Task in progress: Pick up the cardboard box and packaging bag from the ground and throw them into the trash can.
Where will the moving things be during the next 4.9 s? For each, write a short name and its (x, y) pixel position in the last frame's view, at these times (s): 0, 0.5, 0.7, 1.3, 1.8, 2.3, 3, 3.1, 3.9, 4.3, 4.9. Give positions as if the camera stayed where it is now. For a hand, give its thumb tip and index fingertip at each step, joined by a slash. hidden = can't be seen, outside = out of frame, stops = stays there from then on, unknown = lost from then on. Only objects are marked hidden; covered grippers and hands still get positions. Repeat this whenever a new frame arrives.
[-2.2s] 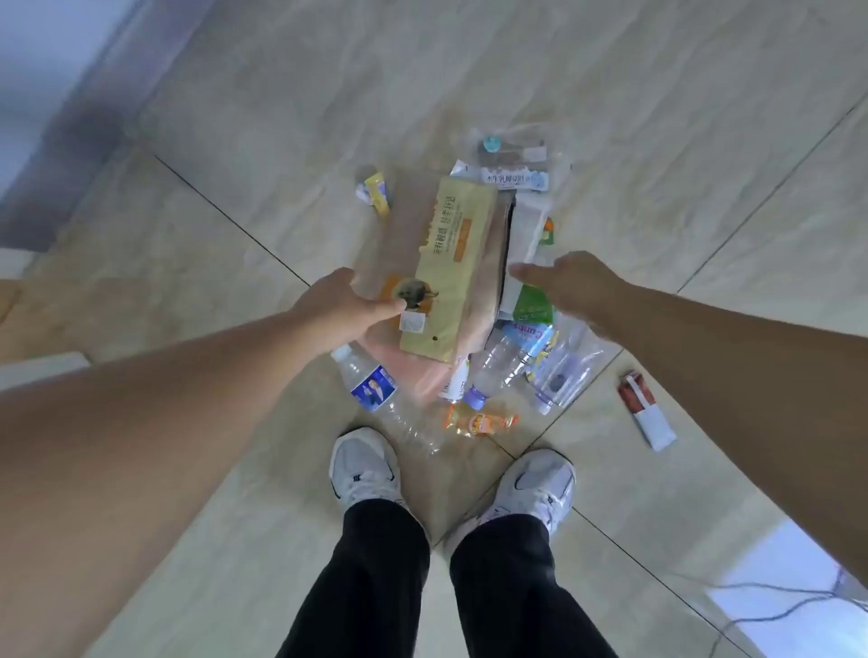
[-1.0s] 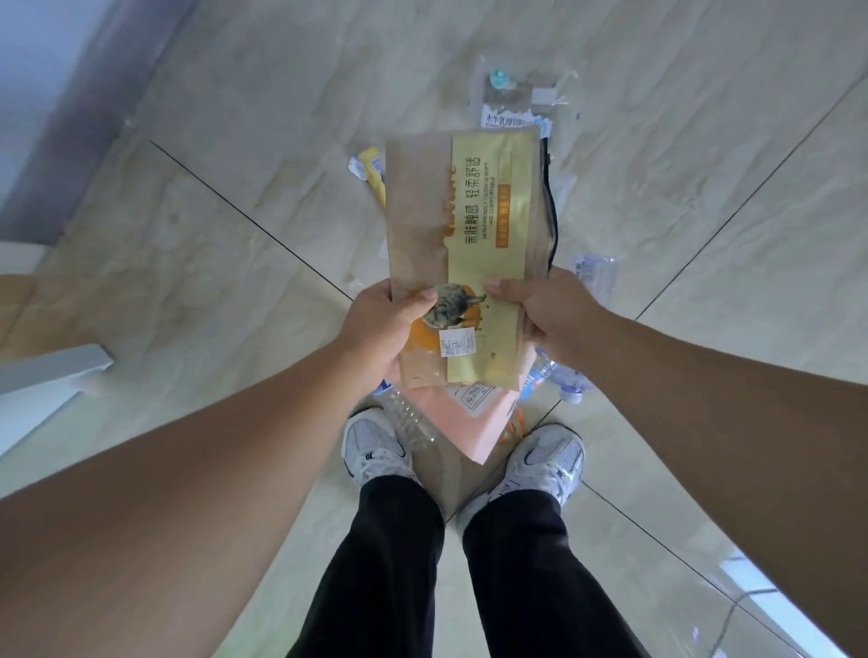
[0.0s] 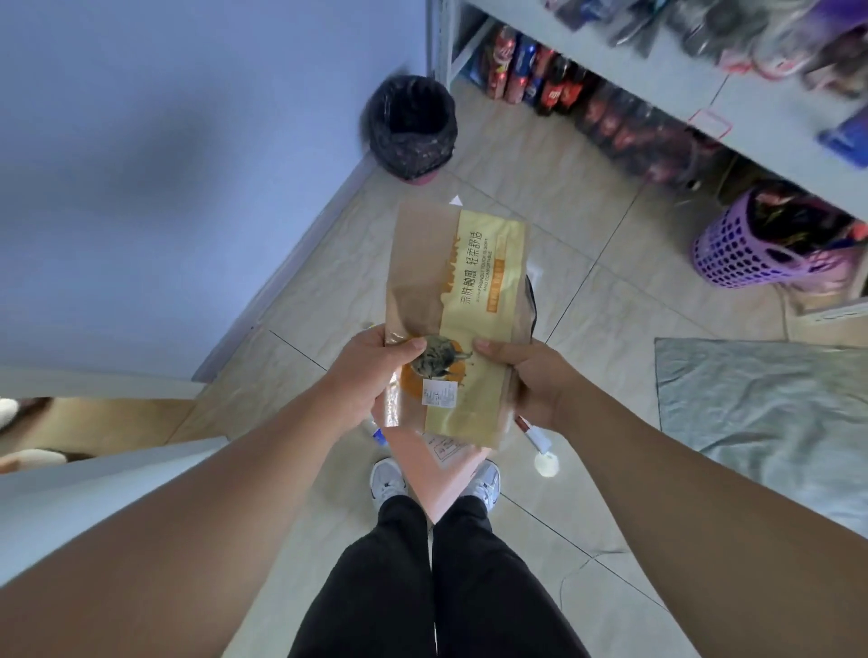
stack of yellow and pink packaging bags with flat box: (456, 339) (488, 261) (551, 222) outside (863, 37) outside outside outside (433, 105) (420, 122) (420, 136)
left hand: (425, 347)/(430, 342) (446, 250)/(450, 243) (502, 213)/(503, 206) (848, 145)/(833, 138) (836, 45)/(827, 42) outside outside outside (415, 106)/(417, 113) (406, 116)/(406, 128) (409, 124)/(403, 133)
right hand: (472, 351)/(466, 342) (494, 292)/(492, 279) (566, 254)/(565, 241) outside outside outside outside outside (447, 81)/(447, 90) (433, 104)/(437, 107) (424, 115)/(426, 124)

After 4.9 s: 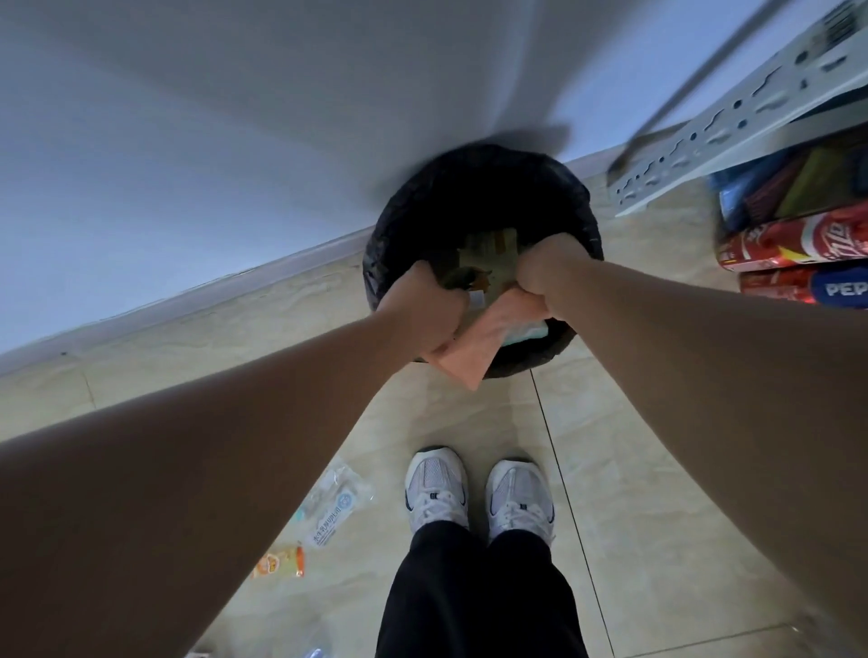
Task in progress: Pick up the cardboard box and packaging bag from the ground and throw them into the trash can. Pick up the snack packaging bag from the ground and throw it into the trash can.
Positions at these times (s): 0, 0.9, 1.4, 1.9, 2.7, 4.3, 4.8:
stack of yellow and pink packaging bags with flat box: (484, 301) (485, 342) stops
left hand: (462, 289)/(449, 280) (396, 358)/(383, 319) unknown
right hand: (529, 266)/(524, 276) (485, 324)/(526, 268) unknown

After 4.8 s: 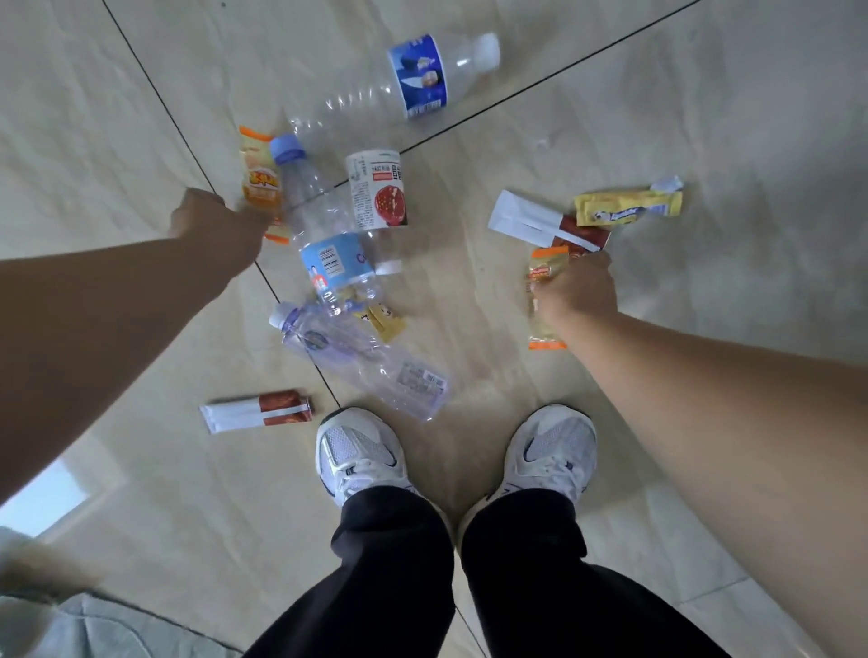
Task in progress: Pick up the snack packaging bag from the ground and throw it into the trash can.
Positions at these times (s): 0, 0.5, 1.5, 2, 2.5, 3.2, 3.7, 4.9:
orange snack wrapper: (262, 185) (248, 202) (294, 379) (302, 366) (279, 365) (184, 331) hidden outside
orange snack wrapper: (548, 298) (577, 218) (432, 365) (375, 321) (410, 339) (509, 429) outside outside
long yellow snack wrapper: (628, 205) (645, 191) hidden hidden hidden (554, 459) outside outside
white and brown sachet: (547, 227) (533, 223) (380, 294) (341, 272) (353, 273) (468, 174) outside outside
small yellow wrapper: (381, 320) (381, 320) (381, 320) (364, 292) (386, 293) (536, 261) outside outside
left hand: (269, 203)/(228, 209) (244, 244)/(235, 252) (317, 402)/(309, 412) (317, 381)/(323, 387) (303, 377)/(309, 385) (255, 402)/(256, 411) unknown
right hand: (536, 281)/(587, 266) (572, 240)/(582, 223) (391, 354)/(410, 341) (374, 314)/(394, 281) (380, 318)/(395, 314) (469, 370)/(482, 362) outside outside

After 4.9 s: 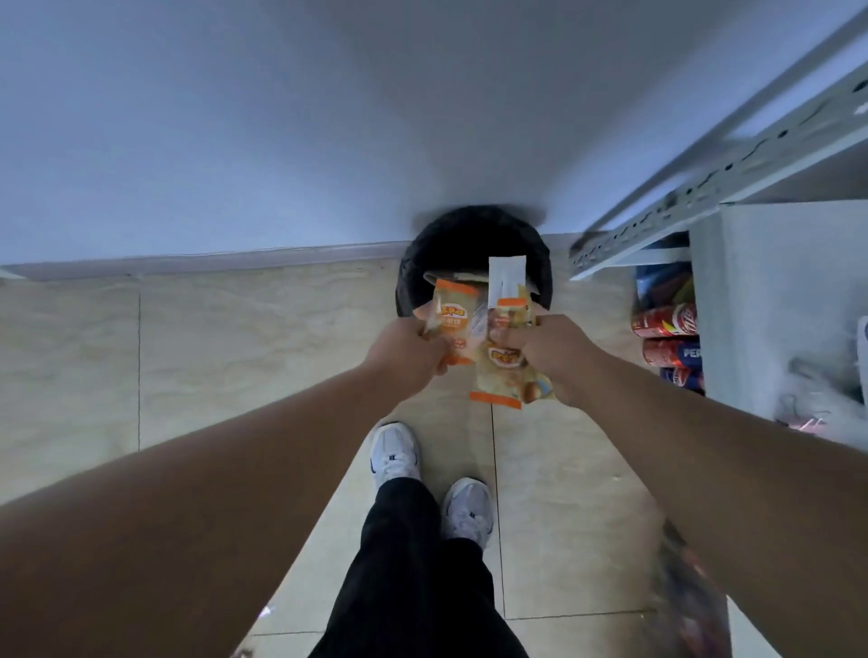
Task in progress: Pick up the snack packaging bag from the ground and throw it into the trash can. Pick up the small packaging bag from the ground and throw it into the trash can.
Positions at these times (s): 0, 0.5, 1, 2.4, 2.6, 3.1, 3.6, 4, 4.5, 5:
orange snack wrapper: (453, 320) (463, 258) (451, 253) hidden hidden hidden hidden hidden hidden hidden
orange snack wrapper: (503, 357) (499, 292) (471, 252) stops
long yellow snack wrapper: (533, 387) (472, 305) (473, 294) hidden hidden hidden hidden hidden hidden hidden
white and brown sachet: (507, 285) (494, 254) hidden hidden hidden hidden hidden hidden hidden hidden
small yellow wrapper: (519, 298) (513, 262) (514, 264) hidden hidden hidden hidden hidden hidden hidden
white and brown sachet: outside outside outside outside outside outside outside outside outside (269, 639)
small clear packaging bag with blue print: hidden hidden hidden (305, 440) (305, 440) (305, 440) (305, 440) (294, 443) (296, 521) (303, 509)
left hand: (444, 336)/(448, 354) (468, 262)/(452, 281) (424, 295)/(421, 308) outside outside outside outside outside outside (262, 638)/(271, 638)
right hand: (487, 335)/(491, 332) (484, 270)/(491, 283) (494, 291)/(506, 306) outside/(227, 612) outside/(223, 619) outside (254, 608)/(262, 545) (304, 481)/(296, 439) (283, 541)/(286, 521) (305, 526)/(297, 502)

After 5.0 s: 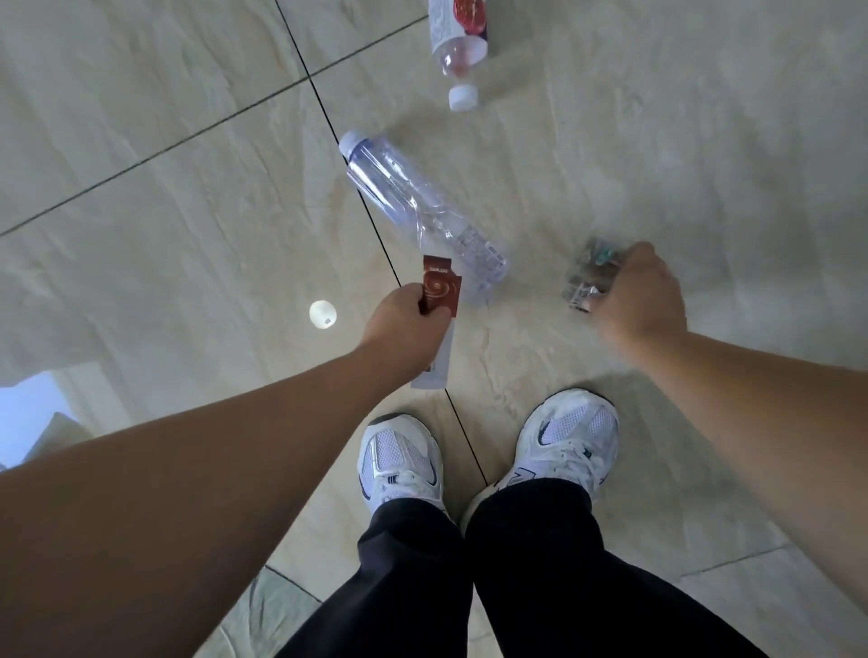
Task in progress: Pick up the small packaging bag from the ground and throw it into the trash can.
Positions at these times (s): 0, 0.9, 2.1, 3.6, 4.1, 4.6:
white and brown sachet: (435, 322) (457, 327) hidden outside outside outside
small clear packaging bag with blue print: (604, 278) (580, 300) hidden outside outside outside
left hand: (437, 309)/(436, 322) (470, 311)/(467, 300) unknown
right hand: (594, 298)/(628, 266) (601, 277)/(598, 286) unknown

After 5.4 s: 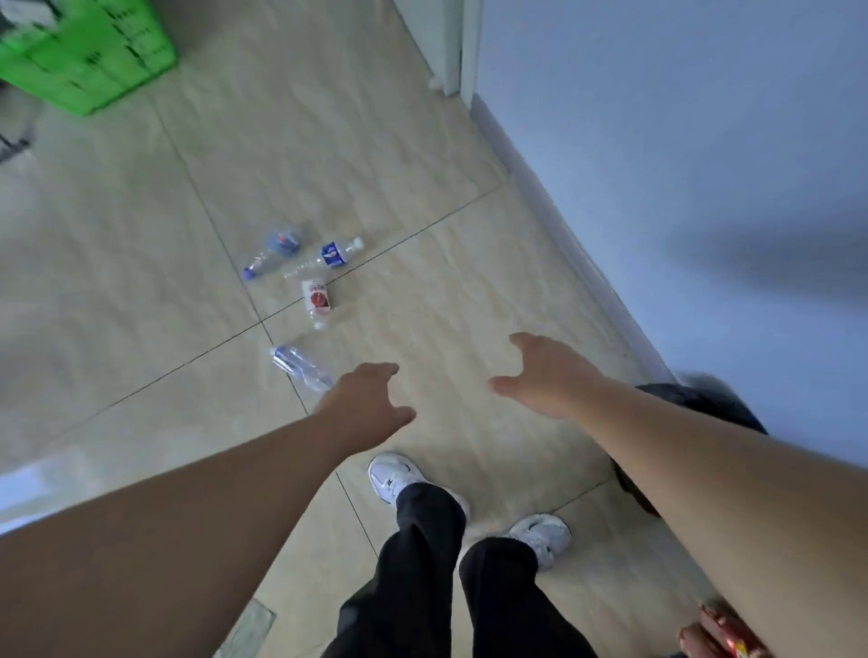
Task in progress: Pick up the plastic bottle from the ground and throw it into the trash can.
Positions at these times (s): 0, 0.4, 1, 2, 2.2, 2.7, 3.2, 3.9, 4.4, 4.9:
clear plastic bottle with white cap: (302, 368) (302, 368) (302, 368) (312, 370) (300, 366) (260, 320) (248, 268) (555, 333) (675, 460) (669, 462)
small bottle with white and red label: (317, 301) (317, 301) (317, 301) (315, 297) (308, 305) (274, 273) (276, 206) (706, 380) (804, 554) (752, 518)
left hand: (413, 410)/(395, 362) (261, 419)/(244, 396) (271, 380)/(255, 387) (331, 374)/(328, 387) (314, 371)/(302, 387) (271, 334)/(254, 345) (239, 295)/(219, 292) (565, 397)/(527, 337) (712, 526)/(653, 453) (698, 479)/(670, 462)
right hand: (489, 378)/(513, 327) (332, 356)/(364, 319) (293, 306)/(315, 289) (302, 313)/(323, 308) (299, 322)/(316, 315) (267, 291)/(291, 287) (277, 235)/(283, 228) (680, 400)/(656, 422) (787, 561)/(757, 570) (736, 525)/(718, 531)

